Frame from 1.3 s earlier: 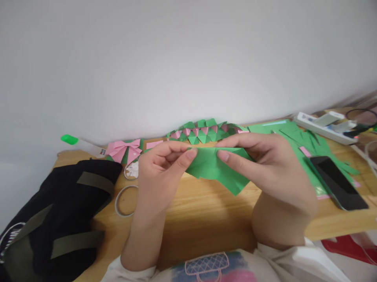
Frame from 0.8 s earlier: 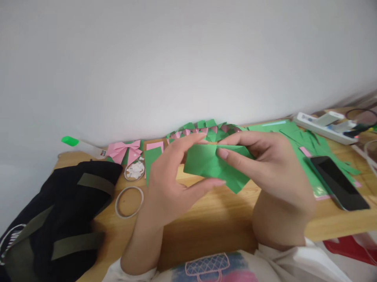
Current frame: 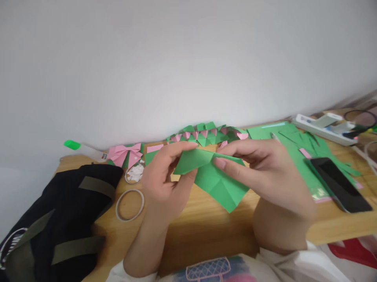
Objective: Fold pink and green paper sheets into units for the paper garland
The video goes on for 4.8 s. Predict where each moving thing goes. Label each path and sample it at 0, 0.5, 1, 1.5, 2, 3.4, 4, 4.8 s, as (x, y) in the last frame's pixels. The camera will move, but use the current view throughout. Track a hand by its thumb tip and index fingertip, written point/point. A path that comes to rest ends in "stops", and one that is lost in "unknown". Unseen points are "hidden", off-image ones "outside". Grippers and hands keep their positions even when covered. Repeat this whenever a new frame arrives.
green folded paper sheet: (213, 175) (211, 177) (212, 181) (212, 182) (214, 183) (217, 193) (217, 192) (218, 184)
left hand: (195, 162)/(196, 145) (192, 160)/(195, 142) (193, 164)/(205, 150) (193, 162)/(203, 152) (201, 169)/(213, 157) (207, 170)/(205, 182) (204, 168)/(204, 180) (199, 162)/(198, 169)
right hand: (215, 160)/(215, 170) (214, 160)/(216, 175) (212, 163)/(216, 177) (211, 166)/(213, 178) (214, 164)/(212, 175) (216, 175)/(220, 190) (214, 173)/(215, 182) (219, 165)/(223, 177)

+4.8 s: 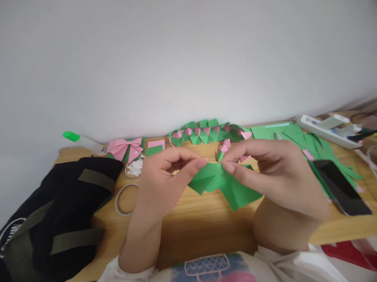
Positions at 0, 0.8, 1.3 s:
left hand: (203, 159)/(202, 166) (205, 156)/(205, 166) (207, 158)/(211, 163)
right hand: (224, 163)/(228, 176) (221, 161)/(225, 172) (228, 157)/(229, 163)

